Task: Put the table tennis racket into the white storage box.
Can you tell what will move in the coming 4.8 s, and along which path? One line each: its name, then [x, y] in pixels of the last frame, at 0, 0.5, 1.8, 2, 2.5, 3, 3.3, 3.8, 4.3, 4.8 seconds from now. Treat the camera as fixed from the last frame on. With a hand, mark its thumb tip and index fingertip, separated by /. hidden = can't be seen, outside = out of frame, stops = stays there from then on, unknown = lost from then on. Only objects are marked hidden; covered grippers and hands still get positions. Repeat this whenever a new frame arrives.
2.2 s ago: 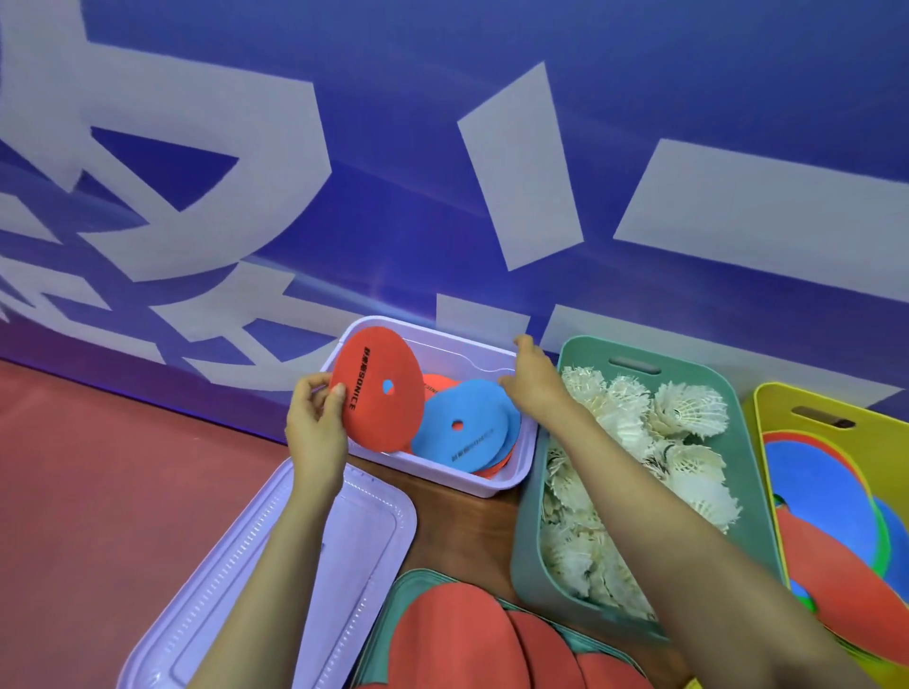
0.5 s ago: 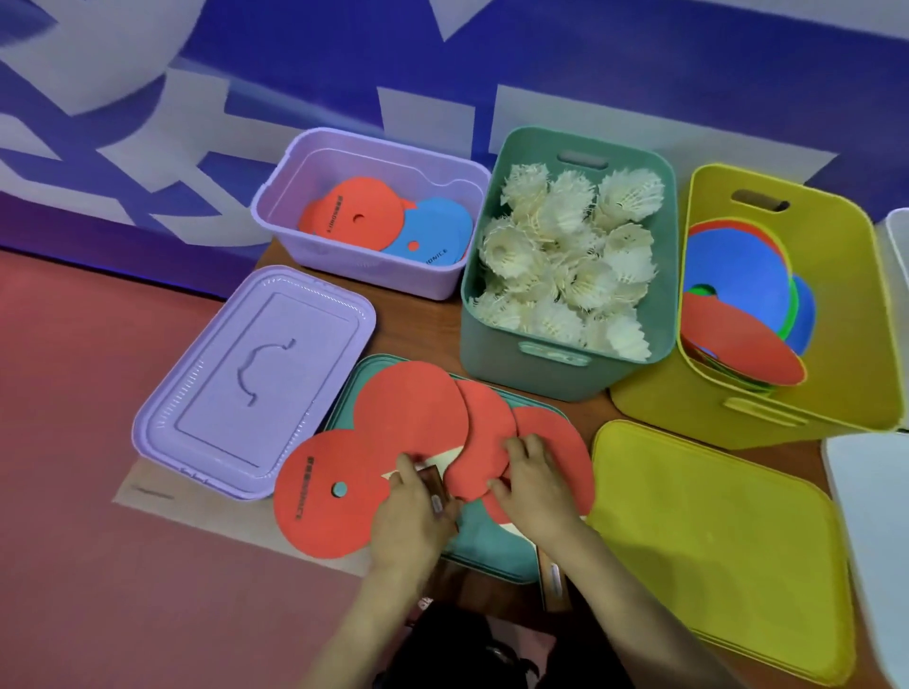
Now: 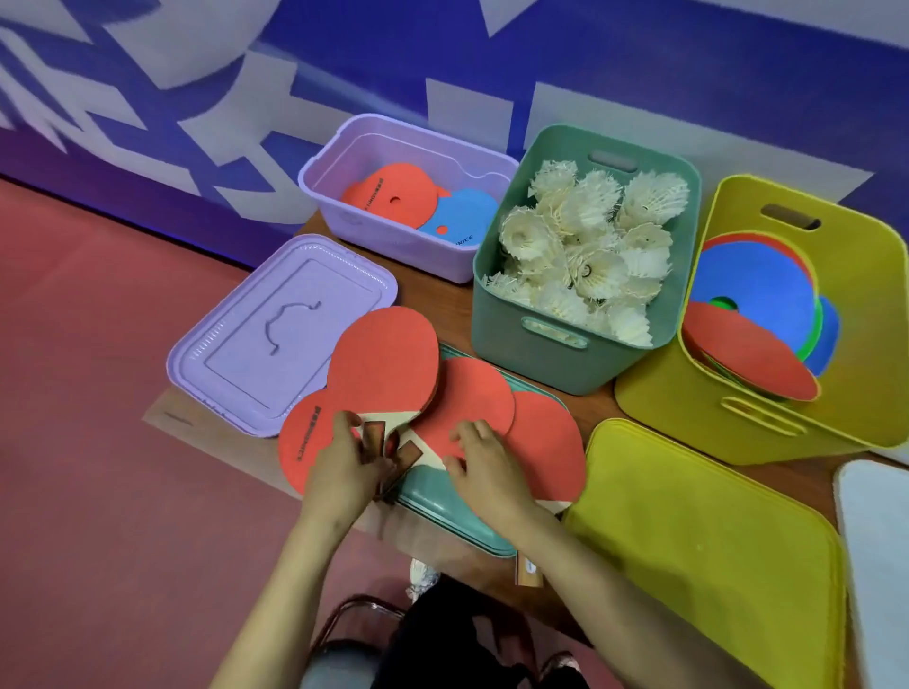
red table tennis racket: [382, 374] [353, 393] [535, 474] [670, 524] outside outside outside outside outside outside
red table tennis racket: [466, 405] [458, 416] [562, 430] [636, 449] outside outside outside outside outside hidden
left hand: [388, 459]/[364, 428] [360, 482]/[334, 459] [517, 548]/[491, 542] [598, 583]/[579, 587] [852, 519]/[836, 501] outside outside outside outside outside
right hand: [449, 454]/[454, 441] [395, 472]/[393, 467] [619, 495]/[606, 485] [755, 529]/[739, 503] outside outside outside outside outside outside

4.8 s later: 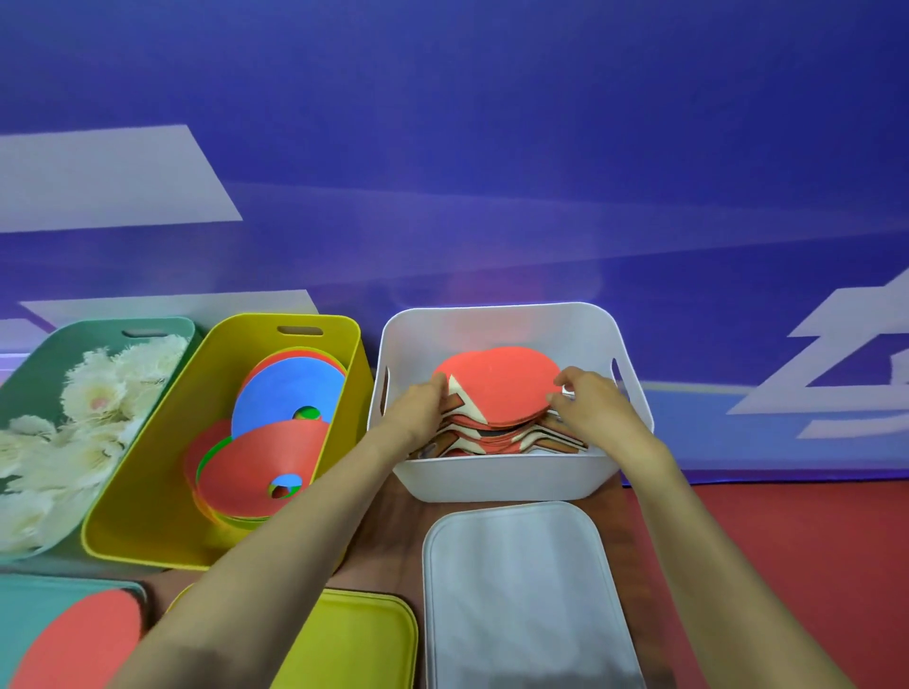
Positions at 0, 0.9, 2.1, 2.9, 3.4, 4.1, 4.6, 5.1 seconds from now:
red table tennis racket: [497, 385] [525, 362] stops
red table tennis racket: [82, 644] [82, 644] [82, 644] [82, 644] [82, 644] [82, 644] [85, 679] [81, 670]
left hand: [448, 403]/[441, 396] [68, 621]/[47, 576] outside outside outside outside outside outside
right hand: [552, 392]/[556, 379] [101, 617]/[94, 575] outside outside outside/[12, 377] outside outside outside

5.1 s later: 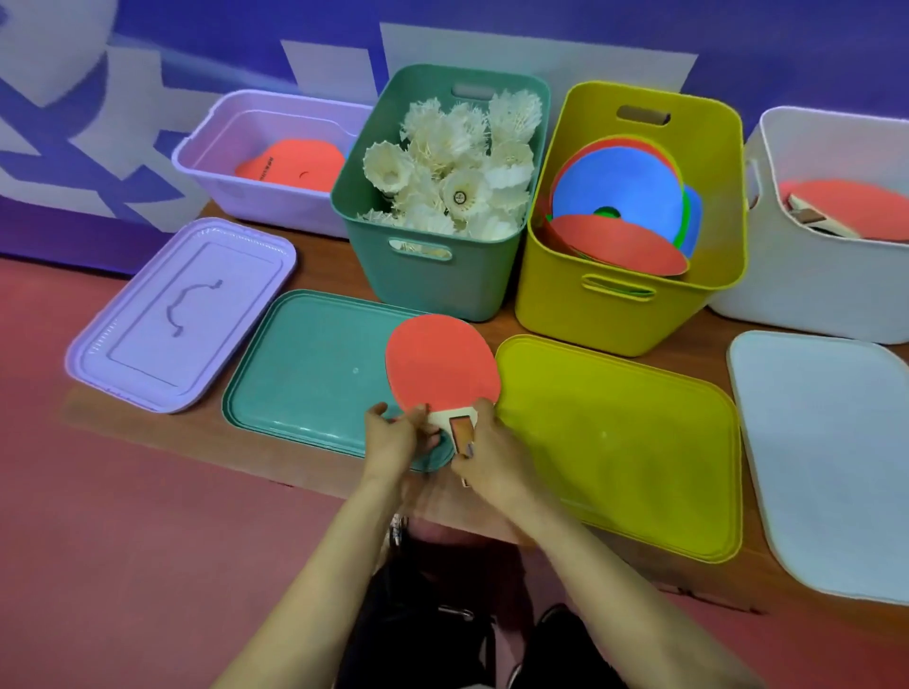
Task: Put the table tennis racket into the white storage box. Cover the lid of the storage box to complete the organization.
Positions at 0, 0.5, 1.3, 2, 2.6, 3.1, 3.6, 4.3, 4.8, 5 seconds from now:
red table tennis racket: [443, 374] [508, 335] [856, 122] [835, 207] [844, 203] stops
white storage box lid: [829, 457] [829, 457] [829, 457] [829, 457] [829, 457] [823, 465] [845, 463] outside outside outside
left hand: [424, 409]/[394, 403] [565, 440]/[533, 403] [879, 179]/[817, 119] [842, 229]/[829, 203] outside [757, 400]/[724, 394] [789, 402]/[785, 391] [871, 396]/[840, 363] [854, 371]/[799, 346] [813, 356]/[765, 301]
right hand: [457, 452]/[471, 410] [616, 443]/[601, 384] outside outside outside [842, 459]/[847, 406] [855, 443]/[859, 401] outside outside outside

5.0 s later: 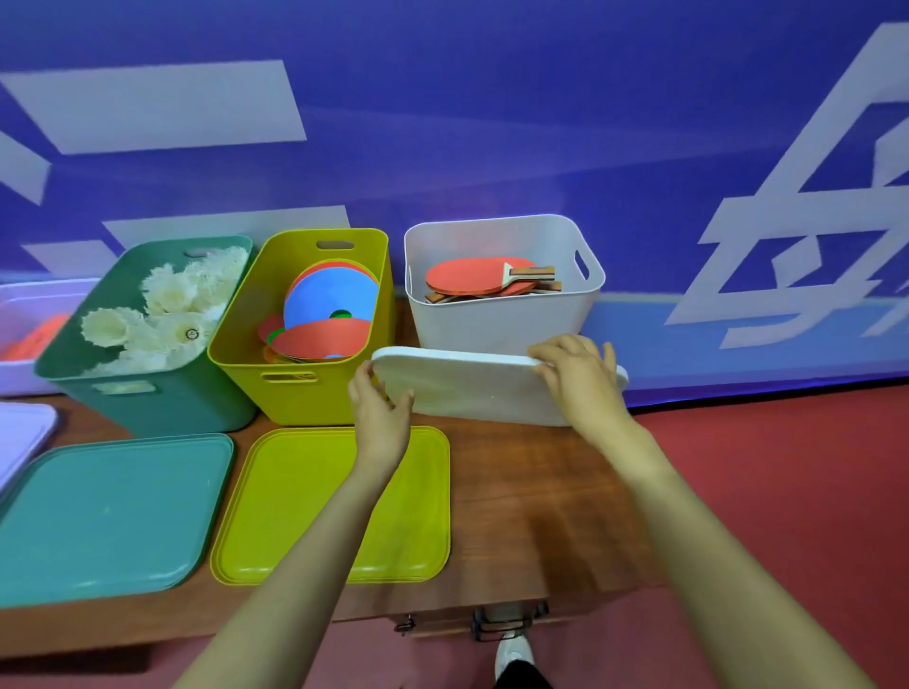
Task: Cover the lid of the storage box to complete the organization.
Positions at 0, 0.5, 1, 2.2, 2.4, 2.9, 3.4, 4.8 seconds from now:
white storage box lid: [494, 385] [497, 357] [510, 343] [498, 278] [499, 277] [503, 283] [500, 280] [512, 308]
left hand: [408, 391]/[373, 362] [423, 353]/[414, 351] [435, 366]/[415, 342] [430, 256]/[414, 258] [428, 250]/[412, 250] [426, 250]/[409, 248] [417, 243]/[405, 239] [422, 246]/[415, 243]
right hand: [542, 363]/[529, 352] [571, 321]/[574, 293] [577, 318]/[607, 294] [554, 240]/[577, 241] [556, 238]/[582, 237] [565, 242]/[584, 232] [561, 232]/[573, 230] [578, 240]/[586, 248]

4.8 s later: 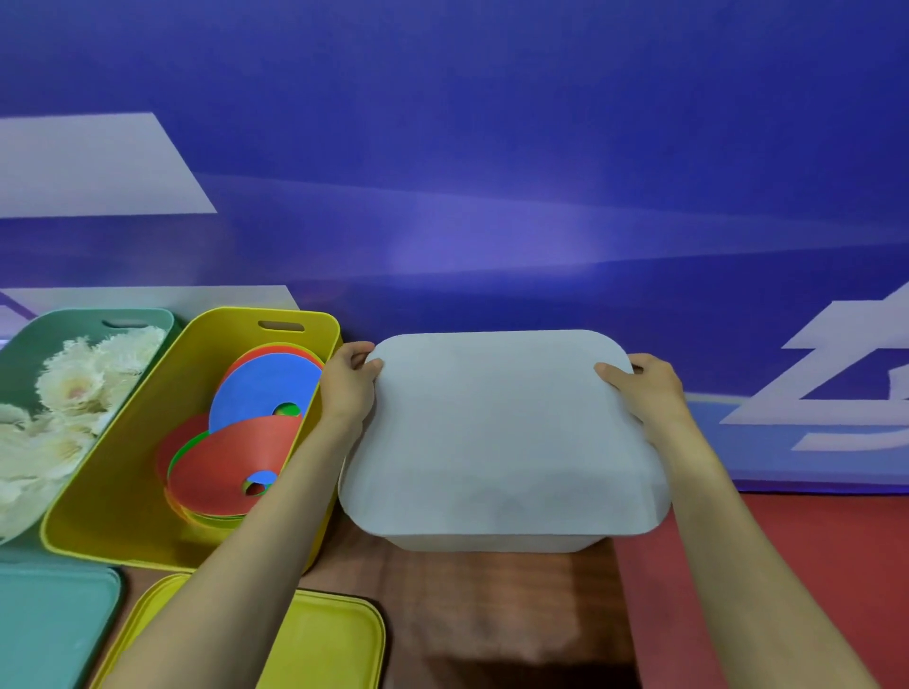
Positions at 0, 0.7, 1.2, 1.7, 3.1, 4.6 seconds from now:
yellow storage box lid: [270, 639] [270, 639] [270, 639] [270, 639] [270, 639] outside
left hand: [376, 356]/[370, 346] [375, 411]/[363, 402] [359, 405]/[349, 380] [369, 407]/[370, 387] [417, 361]/[406, 337] outside/[195, 647]
right hand: [600, 362]/[611, 370] [608, 364]/[605, 368] [612, 359]/[610, 366] [608, 362]/[605, 368] [555, 365]/[573, 332] [306, 614]/[303, 579]

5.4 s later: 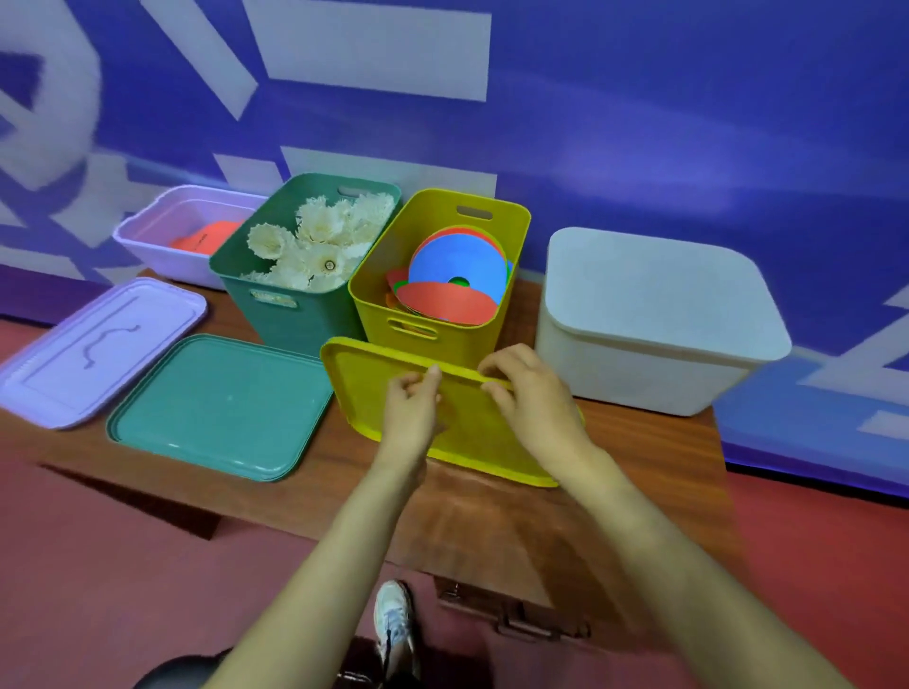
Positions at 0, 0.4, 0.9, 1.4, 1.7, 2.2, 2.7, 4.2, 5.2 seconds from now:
yellow storage box lid: [447, 412] [421, 446] [356, 423] [413, 318] [436, 263] [446, 257] [450, 263] [453, 255] [453, 244]
left hand: [434, 366]/[426, 374] [389, 431]/[373, 425] [306, 460]/[292, 433] [312, 300]/[311, 269] [375, 219]/[370, 202] [393, 217]/[397, 210] [391, 232]/[402, 216] [390, 262]/[396, 246] [406, 289]/[422, 278]
right hand: [486, 383]/[479, 368] [439, 437]/[440, 419] [404, 397]/[425, 366] [480, 297]/[498, 275] [484, 260]/[500, 258] [491, 247]/[516, 246] [502, 268]/[502, 256] [477, 277]/[497, 252] [444, 303]/[440, 298]

